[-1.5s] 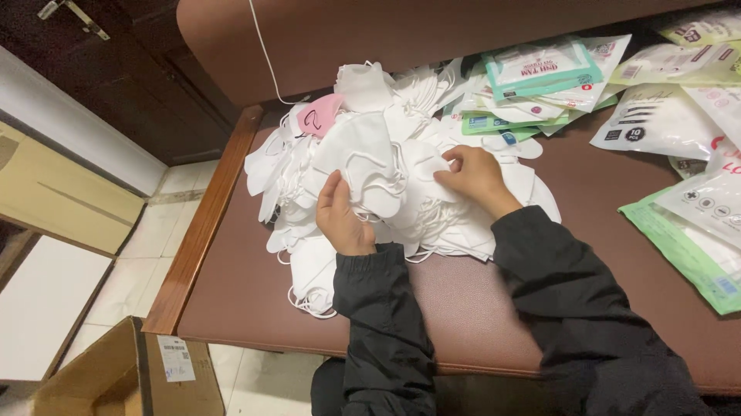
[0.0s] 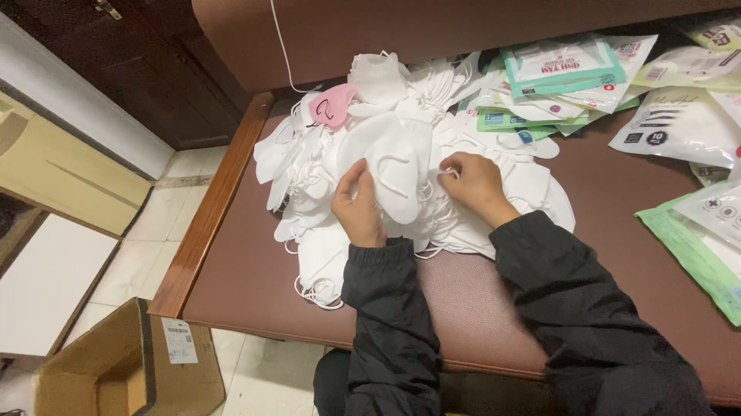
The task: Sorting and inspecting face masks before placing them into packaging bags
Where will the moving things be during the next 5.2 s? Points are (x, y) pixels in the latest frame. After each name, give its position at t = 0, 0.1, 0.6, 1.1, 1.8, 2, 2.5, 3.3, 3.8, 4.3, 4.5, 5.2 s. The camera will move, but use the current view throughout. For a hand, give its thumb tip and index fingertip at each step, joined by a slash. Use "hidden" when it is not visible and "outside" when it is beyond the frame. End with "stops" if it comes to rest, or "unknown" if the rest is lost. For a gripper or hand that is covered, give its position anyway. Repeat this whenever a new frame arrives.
stack of white face masks: (384, 164) (383, 165) (387, 163) (393, 174) (344, 160) (349, 159) (376, 160) (393, 170) (396, 169) (416, 181) (443, 199) (465, 226)
single white face mask: (452, 148) (447, 151) (464, 141) (431, 119) hidden hidden hidden hidden hidden hidden hidden hidden
single white face mask: hidden hidden hidden hidden hidden (429, 177) (457, 104) (429, 134) hidden hidden hidden hidden
left hand: (365, 172)/(359, 162) (363, 174)/(356, 163) (366, 174)/(360, 162) (385, 158)/(382, 157) (331, 175)/(330, 175) (335, 174)/(333, 173) (360, 171)/(355, 171) (381, 166)/(385, 171) (390, 163)/(379, 160) (405, 182)/(361, 151) (417, 176)/(407, 143) (468, 248)/(462, 196)
right hand: (445, 176)/(441, 165) (457, 159)/(462, 138) (480, 151)/(500, 127) (438, 140)/(449, 126) (411, 213)/(417, 161) (431, 189)/(428, 168) (473, 130)/(478, 108) (460, 139)/(455, 117) (423, 195)/(425, 145) (464, 208)/(436, 160) (470, 209)/(453, 186) (477, 249)/(474, 205)

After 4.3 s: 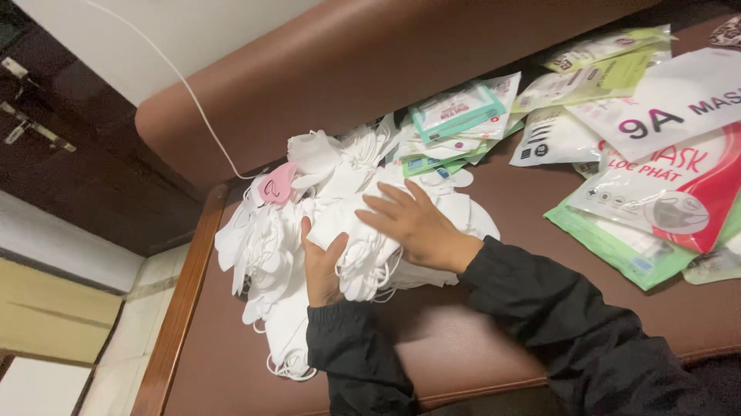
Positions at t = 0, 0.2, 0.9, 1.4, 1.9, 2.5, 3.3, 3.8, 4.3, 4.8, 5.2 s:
stack of white face masks: (353, 237) (377, 248) (401, 267) (404, 267) (407, 262) (411, 259) (413, 267) (416, 271) (423, 273) stops
left hand: (344, 240)/(301, 222) (350, 233)/(336, 207) (406, 287)/(394, 240) (425, 302)/(419, 257) (408, 274)/(414, 260) (420, 276)/(382, 226) (420, 298)/(389, 227) (419, 297)/(402, 235) (419, 294)/(415, 243) (420, 289)/(424, 250) (418, 279)/(411, 288)
right hand: (401, 250)/(361, 216) (403, 250)/(381, 235) (416, 285)/(405, 246) (418, 289)/(412, 264) (423, 274)/(416, 266) (415, 278)/(408, 247) (422, 285)/(415, 266) (418, 288)/(409, 270) (420, 283)/(409, 261) (425, 288)/(416, 259) (422, 289)/(414, 256)

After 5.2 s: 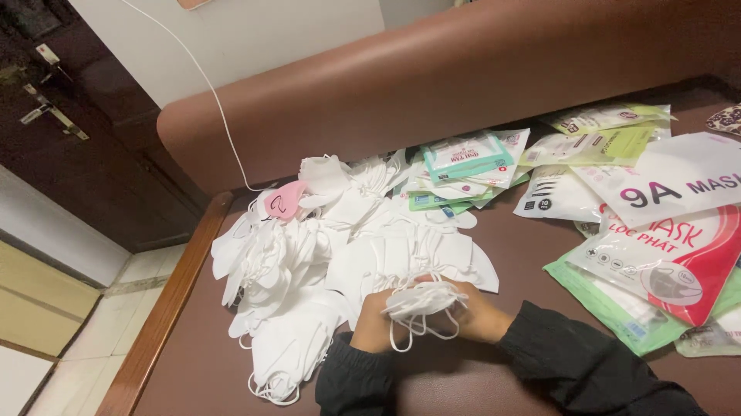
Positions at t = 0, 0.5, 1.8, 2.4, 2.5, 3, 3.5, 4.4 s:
stack of white face masks: (423, 302) (391, 275) (367, 255) (375, 259) stops
left hand: (415, 312)/(407, 320) (402, 293)/(394, 267) (360, 247)/(373, 235) (369, 248)/(381, 234) stops
right hand: (418, 323)/(413, 288) (418, 299)/(415, 282) (413, 249)/(405, 234) (408, 252)/(401, 237) (410, 250)/(402, 239) (412, 255)/(405, 243) (415, 255)/(408, 232) (416, 253)/(409, 234)

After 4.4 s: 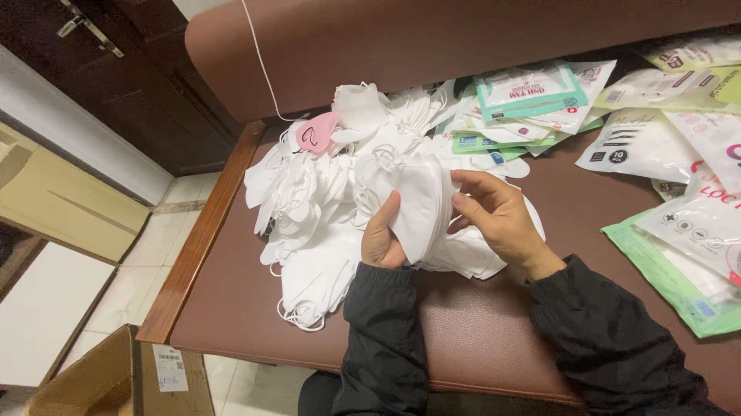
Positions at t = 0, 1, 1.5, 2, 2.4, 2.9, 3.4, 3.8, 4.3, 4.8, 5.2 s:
right hand: (457, 197)/(451, 175) (452, 201)/(445, 185) (452, 203)/(447, 177) (453, 203)/(450, 170) (458, 200)/(451, 176) (446, 204)/(444, 188) (448, 206)/(445, 180) (440, 220)/(440, 194) (446, 214)/(439, 191) (446, 209)/(447, 175) (437, 211)/(463, 154)

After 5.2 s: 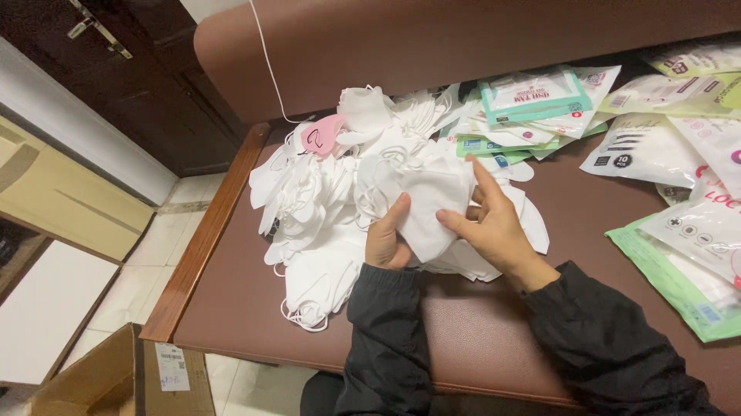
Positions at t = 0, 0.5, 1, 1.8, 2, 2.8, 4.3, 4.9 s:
stack of white face masks: (421, 202) (454, 175) (530, 133) (531, 166) (533, 165) (545, 169) (592, 152) (594, 155)
teal-edged mask packaging bag: (536, 96) (536, 96) (536, 96) (536, 96) (536, 96) (536, 96) (556, 74) (556, 72)
fanned bunch of white face masks: (465, 254) (465, 254) (465, 254) (439, 201) (414, 168) (374, 207) stops
single white face mask: hidden hidden hidden (480, 253) (480, 253) (453, 237) (332, 173) (332, 173)
left hand: (413, 192)/(414, 182) (414, 198)/(414, 190) (489, 239)/(462, 199) (438, 223)/(450, 201) (403, 190)/(420, 175) (509, 276)/(500, 261) (519, 115)/(520, 106) (521, 118)/(520, 104)
right hand: (440, 213)/(467, 158) (473, 188)/(479, 172) (545, 160)/(564, 150) (544, 186)/(564, 171) (547, 188)/(567, 172) (555, 191)/(575, 179) (593, 173)/(624, 163) (600, 179)/(627, 169)

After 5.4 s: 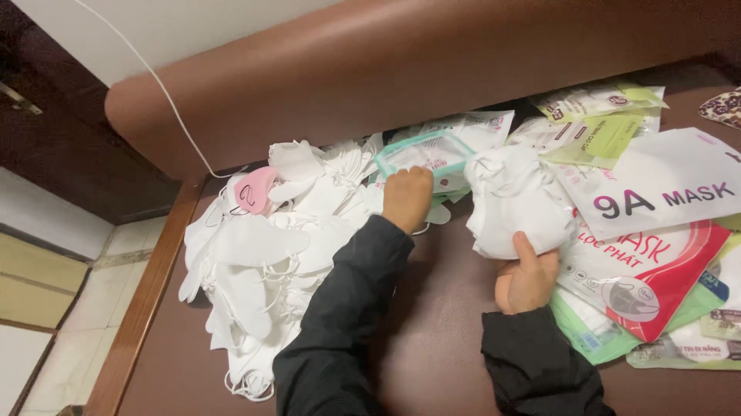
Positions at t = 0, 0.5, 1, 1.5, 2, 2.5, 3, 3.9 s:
stack of white face masks: (515, 203) (519, 226) (475, 310) (475, 316) (471, 315) (461, 303) (419, 267) hidden
teal-edged mask packaging bag: (426, 156) (431, 267) (416, 261) (414, 261) (422, 270) (407, 279) (411, 271) (419, 276)
left hand: (423, 183)/(424, 184) (442, 317)/(433, 294) (432, 301)/(431, 293) (425, 291)/(425, 286) (438, 303)/(441, 297) (439, 310)/(444, 303) (438, 308)/(442, 307) (461, 342)/(449, 332)
right hand: (517, 228)/(545, 213) (524, 254)/(552, 236) (493, 323)/(506, 294) (501, 330)/(501, 300) (479, 319)/(484, 297) (457, 301)/(460, 285) (425, 275)/(431, 257) (441, 287)/(432, 277)

